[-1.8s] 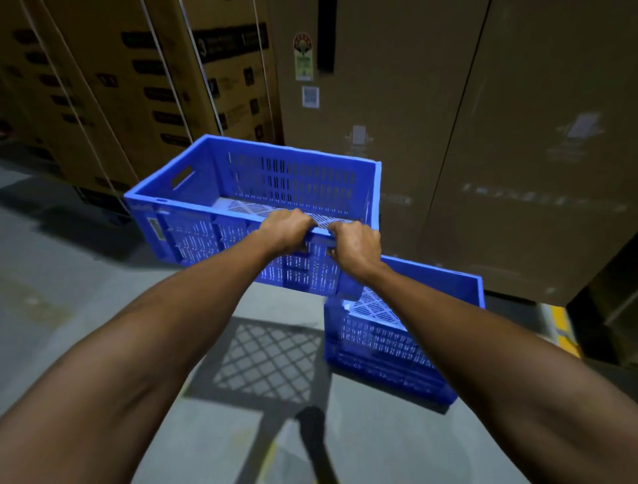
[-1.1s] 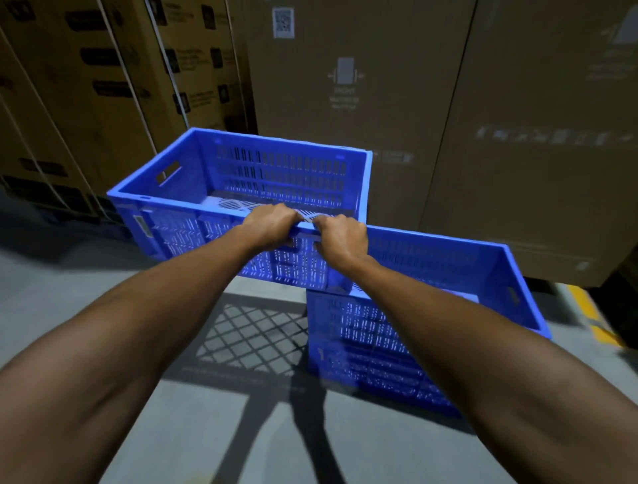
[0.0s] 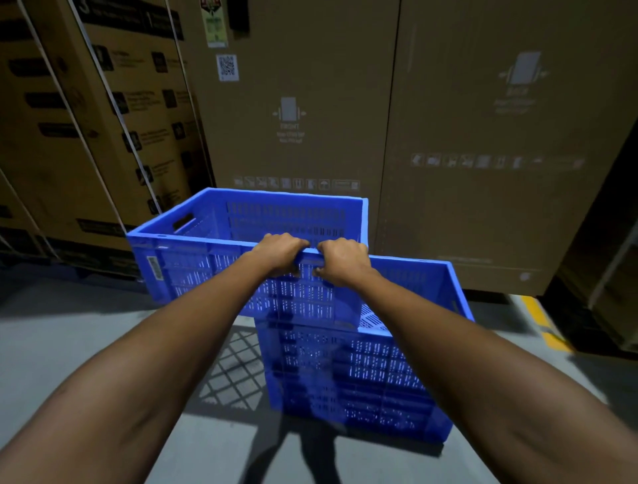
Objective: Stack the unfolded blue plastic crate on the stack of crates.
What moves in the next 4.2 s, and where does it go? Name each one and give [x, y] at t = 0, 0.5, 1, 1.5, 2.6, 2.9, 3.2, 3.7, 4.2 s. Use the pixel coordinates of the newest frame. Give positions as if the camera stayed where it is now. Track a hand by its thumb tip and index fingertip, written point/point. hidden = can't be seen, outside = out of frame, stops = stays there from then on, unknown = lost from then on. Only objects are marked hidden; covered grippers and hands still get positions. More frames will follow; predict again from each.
blue plastic crate: [257, 254] [293, 255] [335, 260] [362, 267] [377, 265] [375, 264] [372, 254] [370, 60] [370, 60]
left hand: [299, 272]/[304, 253] [333, 275]/[336, 256] [376, 278]/[380, 255] [394, 255]/[371, 260] [376, 243]/[365, 228] [381, 244]/[370, 226] [381, 243]/[371, 224] [362, 113]/[346, 95] unknown
right hand: [316, 266]/[325, 255] [351, 270]/[361, 260] [395, 276]/[409, 266] [425, 281]/[442, 270] [402, 244]/[412, 257] [400, 245]/[403, 254] [402, 245]/[404, 252] [382, 143]/[403, 105] outside

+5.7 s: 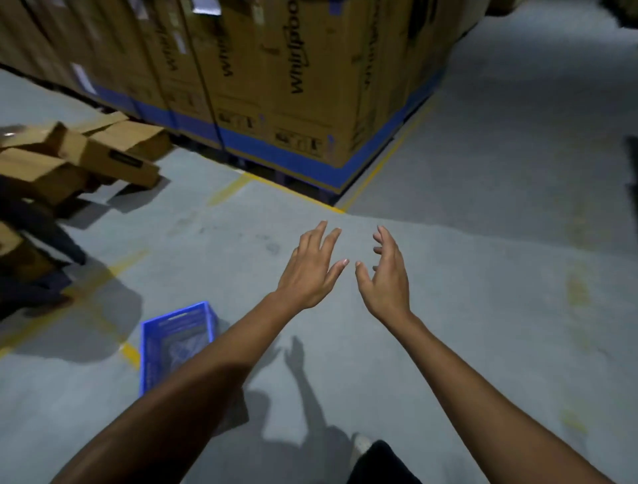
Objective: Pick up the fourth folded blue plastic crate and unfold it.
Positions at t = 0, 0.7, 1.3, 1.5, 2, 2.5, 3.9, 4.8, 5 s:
blue plastic crate: [179, 349] [179, 349] [179, 349] [179, 349] [179, 349] [188, 368] [252, 419] [420, 300] [465, 269]
left hand: [345, 258]/[336, 228] [173, 248]/[167, 231] [91, 303]/[102, 282] [75, 332]/[90, 308] [154, 380]/[156, 359] [171, 404]/[173, 389] [211, 365]/[193, 366] [471, 243]/[434, 244] [563, 220]/[508, 218]
right hand: [359, 262]/[381, 227] [198, 255]/[209, 227] [131, 309]/[146, 279] [106, 333]/[120, 303] [153, 392]/[161, 368] [178, 417]/[182, 410] [273, 377]/[259, 366] [553, 211]/[576, 250] [628, 200]/outside

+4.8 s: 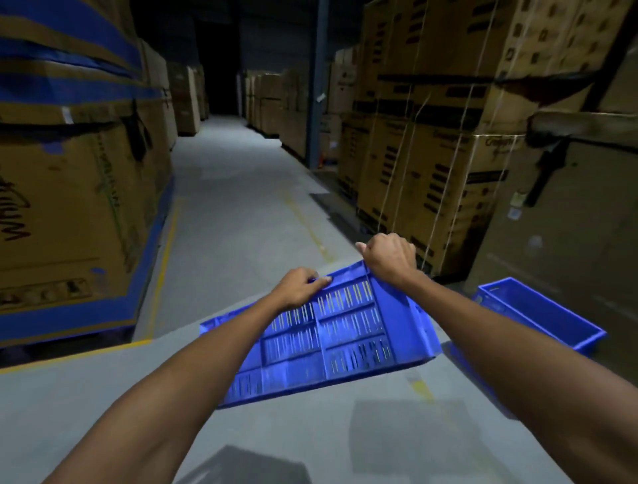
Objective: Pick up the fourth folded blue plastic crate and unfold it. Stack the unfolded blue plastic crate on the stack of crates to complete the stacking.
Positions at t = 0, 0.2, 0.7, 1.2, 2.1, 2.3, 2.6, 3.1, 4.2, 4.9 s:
blue plastic crate: [319, 337] [326, 297] [361, 260] [427, 229] [497, 200] [504, 210] [509, 216] [499, 236] [494, 254] [517, 268]
left hand: [333, 277]/[312, 291] [356, 245]/[333, 256] [421, 240]/[397, 239] [454, 232]/[454, 216] [512, 210]/[513, 206] [517, 221]/[517, 219] [514, 233]/[518, 231] [500, 250]/[502, 249] [497, 270]/[498, 267] [525, 286]/[525, 283]
right hand: [358, 241]/[374, 254] [374, 225]/[393, 238] [420, 266]/[431, 258] [469, 228]/[482, 221] [527, 219]/[535, 214] [533, 229]/[537, 227] [532, 239]/[533, 239] [517, 257]/[518, 256] [515, 277]/[513, 275] [540, 294]/[542, 293]

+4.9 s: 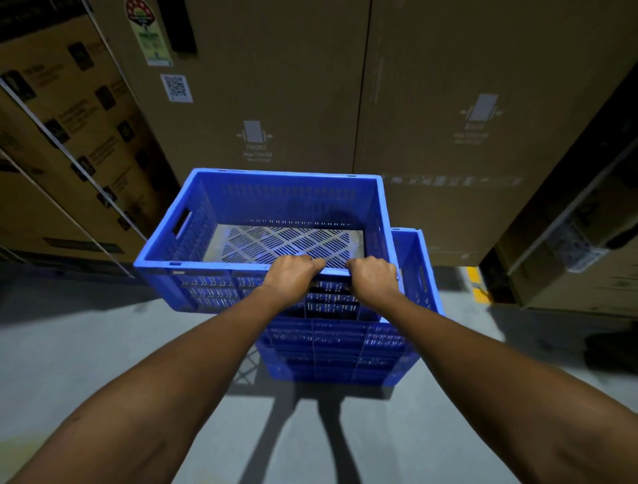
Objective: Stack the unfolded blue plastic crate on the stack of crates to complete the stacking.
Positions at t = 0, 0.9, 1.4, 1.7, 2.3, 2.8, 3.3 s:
blue plastic crate: [274, 242] [349, 244] stops
left hand: [315, 276]/[312, 270] [384, 278]/[387, 273] [383, 262]/[365, 278] [371, 263]/[353, 277] [378, 265]/[356, 269] [323, 261]/[298, 277] [334, 255]/[314, 271]
right hand: [351, 276]/[351, 269] [426, 285]/[427, 275] [398, 268]/[413, 286] [390, 261]/[406, 281] [392, 262]/[398, 276] [334, 260]/[350, 271] [337, 256]/[354, 273]

